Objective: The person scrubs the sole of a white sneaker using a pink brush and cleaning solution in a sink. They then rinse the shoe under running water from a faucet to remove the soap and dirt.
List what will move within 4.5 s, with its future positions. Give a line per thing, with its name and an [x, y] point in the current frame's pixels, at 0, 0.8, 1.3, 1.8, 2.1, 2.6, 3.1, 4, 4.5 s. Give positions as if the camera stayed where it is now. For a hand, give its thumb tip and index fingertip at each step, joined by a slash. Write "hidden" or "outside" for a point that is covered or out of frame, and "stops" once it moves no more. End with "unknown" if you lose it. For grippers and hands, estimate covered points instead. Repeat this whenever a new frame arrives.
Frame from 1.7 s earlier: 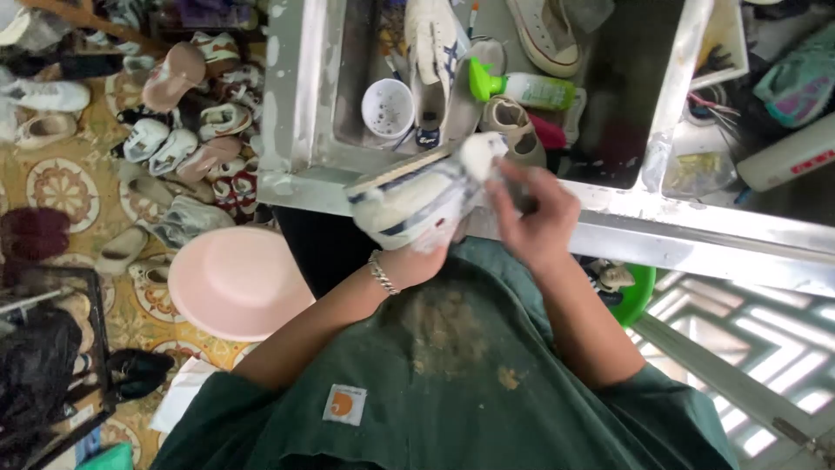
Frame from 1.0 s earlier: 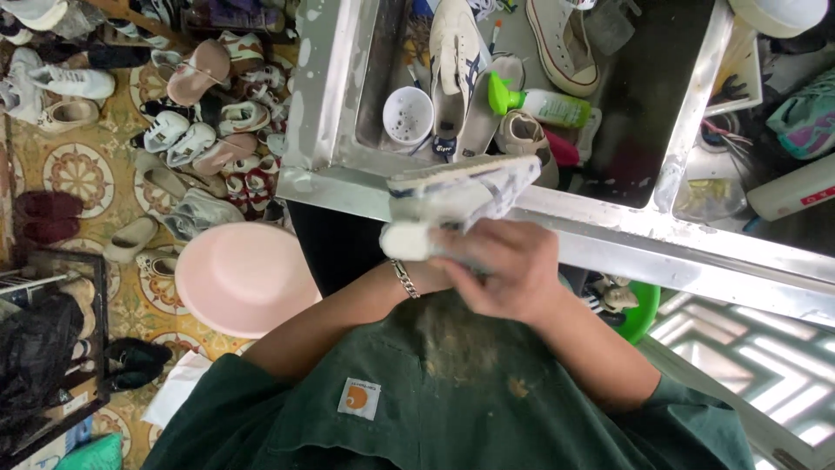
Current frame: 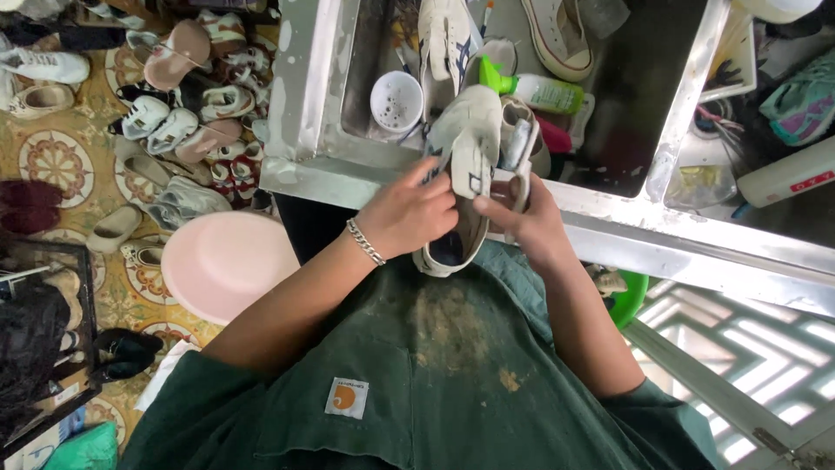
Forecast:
white sneaker with navy stripes: [463, 170] [457, 160] [456, 147] [450, 148] [444, 146] [424, 128] [423, 123] stops
white cleaning brush: [518, 157] [543, 172] [498, 192] [490, 167] [492, 154] [449, 195] [444, 213] stops
left hand: [448, 202]/[436, 210] [426, 150]/[446, 147] [415, 127]/[426, 132] [411, 130]/[409, 134] [417, 132]/[409, 138] [377, 120]/[384, 140] [384, 122]/[372, 97] [364, 142]/[352, 108] [367, 124]/[389, 127]
right hand: [468, 200]/[496, 189] [485, 195]/[509, 187] [479, 204]/[489, 194] [485, 191]/[496, 181] [494, 176]/[506, 161] [446, 221]/[448, 215] [434, 232]/[433, 227] [444, 204]/[438, 213] [441, 235]/[443, 225]

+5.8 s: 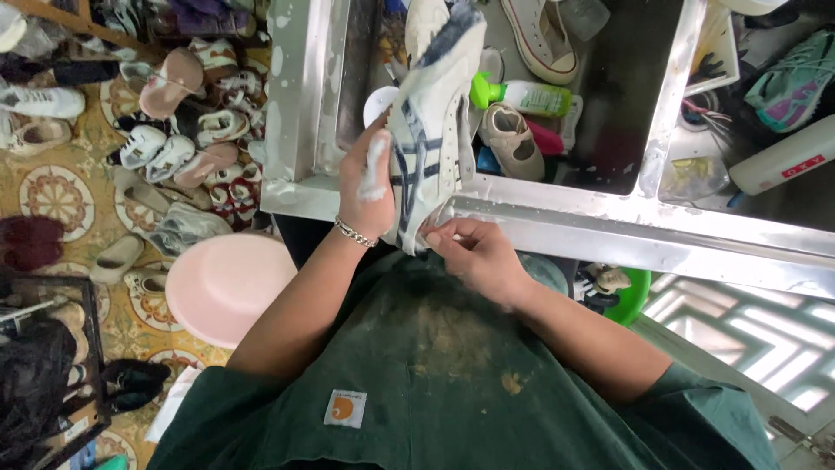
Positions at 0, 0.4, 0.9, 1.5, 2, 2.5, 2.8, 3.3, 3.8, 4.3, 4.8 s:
white sneaker with navy stripes: [433, 128] [412, 130] [293, 120] [270, 127] stops
white cleaning brush: [444, 222] [484, 156] [527, 86] [497, 70] [473, 136] [459, 123] stops
light grey insole: [487, 70] [487, 70] [487, 70] [463, 77] [400, 102] [371, 88] [372, 69] [358, 83] [359, 122] [367, 128] [421, 141]
green spray bottle: [524, 97] [524, 97] [524, 97] [524, 97] [524, 97] [524, 97] [525, 83] [550, 73] [488, 188] [494, 174] [517, 209]
left hand: [385, 128]/[393, 106] [362, 146]/[396, 156] [253, 89]/[278, 77] [255, 175]/[232, 139] [427, 195]/[393, 153] [379, 183]/[361, 148] [372, 181]/[358, 152] [371, 174]/[356, 139] [334, 171]/[348, 138] [340, 173]/[364, 139] [362, 184]/[385, 141]
right hand: [432, 234]/[430, 245] [433, 210]/[434, 223] [491, 115]/[520, 123] [478, 111]/[495, 99] [426, 167]/[450, 164] [477, 96]/[500, 76] [476, 92]/[503, 54] [535, 67]/[544, 47] [453, 214]/[450, 196] [459, 191]/[469, 147] [486, 189]/[504, 181]

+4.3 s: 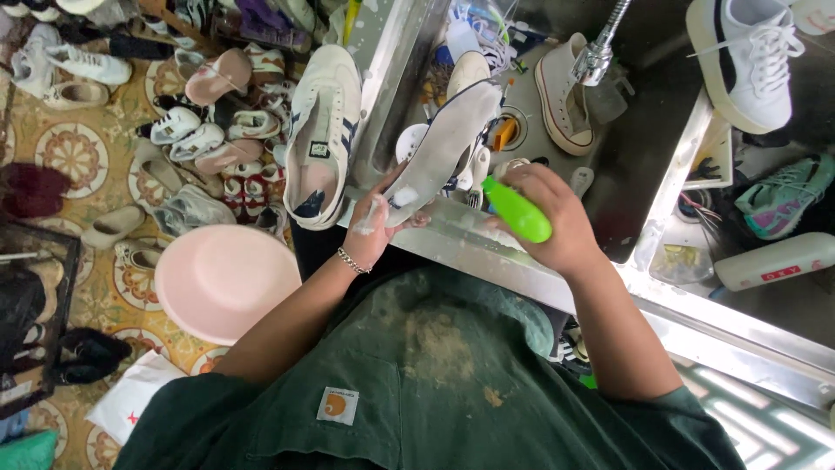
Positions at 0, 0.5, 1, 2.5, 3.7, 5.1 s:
light grey insole: [441, 151] [479, 160] [490, 169] [432, 177] [565, 247] [561, 240]
green spray bottle: [519, 215] [541, 255] [572, 252] [609, 157] [581, 150] [581, 150]
pink scrub brush: [559, 192] [559, 192] [559, 192] [559, 192] [625, 267] [556, 252]
left hand: [377, 187]/[401, 163] [401, 200]/[425, 168] [400, 217]/[435, 179] [366, 203]/[393, 188] [503, 246]/[520, 219] [510, 260]/[518, 267]
right hand: [484, 225]/[500, 188] [507, 228]/[522, 225] [539, 216]/[549, 191] [635, 140]/[634, 139] [593, 277]/[624, 267] [530, 259]/[562, 244]

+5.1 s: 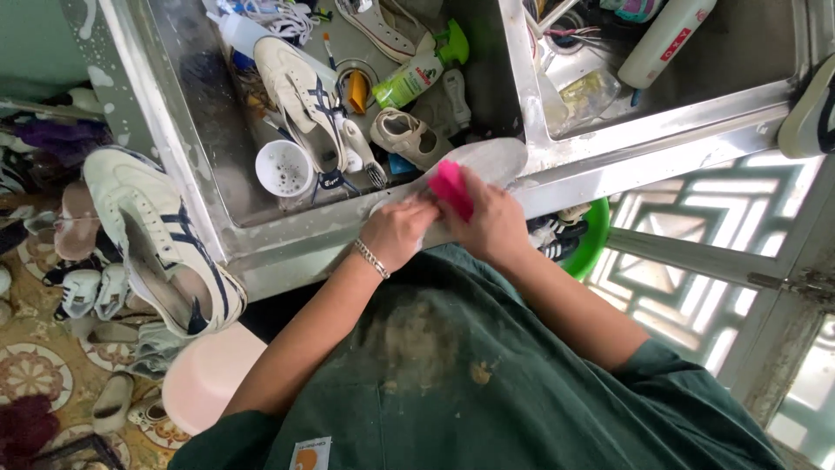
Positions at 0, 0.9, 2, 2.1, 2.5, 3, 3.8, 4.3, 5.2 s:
pink scrub brush: [453, 191] [449, 186] [473, 200] [518, 166] [513, 160] [508, 142] [459, 182] [463, 199] [446, 208]
left hand: [429, 216]/[440, 216] [425, 219]/[436, 220] [427, 217]/[440, 214] [428, 218]/[439, 215] [429, 217]/[439, 216] [423, 222]/[439, 219] [412, 227]/[424, 218] [404, 225]/[421, 215] [414, 219]/[393, 207]
right hand: [440, 207]/[459, 174] [433, 203]/[451, 169] [458, 219]/[475, 183] [490, 180]/[511, 161] [489, 181]/[518, 170] [489, 160]/[514, 134] [449, 206]/[460, 177] [442, 214]/[464, 187] [443, 213]/[465, 180]

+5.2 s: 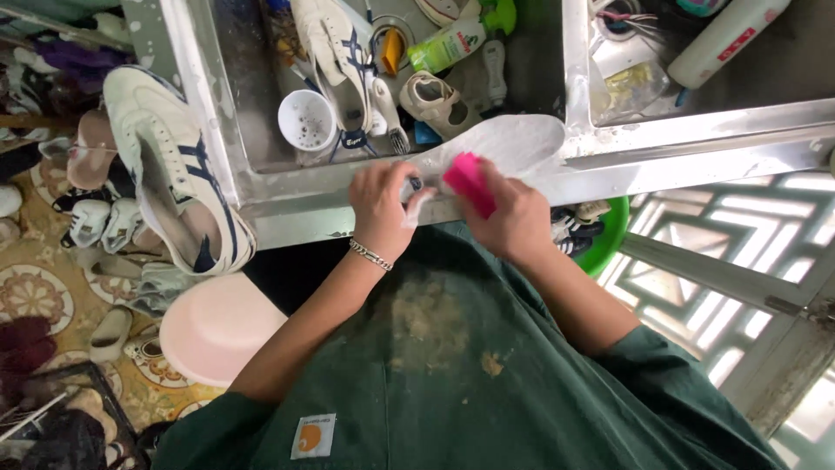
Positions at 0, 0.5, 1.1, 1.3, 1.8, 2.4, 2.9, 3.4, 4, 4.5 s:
light grey insole: [485, 153] [484, 152] [481, 146] [487, 138] [489, 134] [472, 140] [480, 157] stops
pink scrub brush: [471, 184] [468, 179] [443, 217] [471, 188] [472, 193] [439, 217] [434, 212] [434, 206] [454, 185] [452, 185]
left hand: [434, 193]/[415, 177] [437, 212]/[428, 166] [438, 210]/[431, 164] [438, 202]/[429, 160] [435, 210]/[427, 163] [434, 211]/[425, 163] [446, 226]/[442, 189] [432, 208]/[435, 191] [429, 202]/[438, 186] [433, 214]/[437, 196]
right hand: [466, 190]/[494, 158] [445, 197]/[467, 172] [431, 237]/[444, 198] [454, 206]/[475, 180] [445, 205]/[463, 186] [424, 238]/[439, 210] [426, 232]/[436, 199] [424, 226]/[435, 196] [432, 200]/[443, 181] [439, 205]/[448, 191]

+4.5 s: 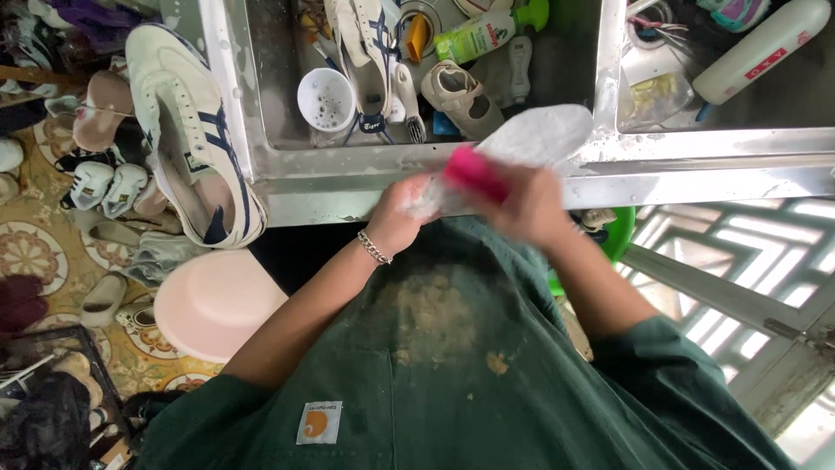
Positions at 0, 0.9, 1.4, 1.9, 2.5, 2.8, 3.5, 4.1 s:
pink scrub brush: [476, 175] [496, 156] [504, 152] [512, 149] [554, 133] [565, 127] [511, 168] [583, 141]
left hand: [451, 203]/[456, 186] [430, 186]/[442, 168] [433, 195]/[442, 170] [439, 195]/[443, 168] [421, 198]/[431, 160] [452, 189]/[482, 170] [465, 191]/[478, 175] [459, 186]/[467, 180]
right hand: [460, 194]/[471, 180] [480, 180]/[477, 145] [493, 178]/[489, 144] [484, 176]/[498, 151] [523, 144]/[556, 126] [538, 140]/[573, 119] [487, 187]/[506, 155] [555, 158]/[580, 134]

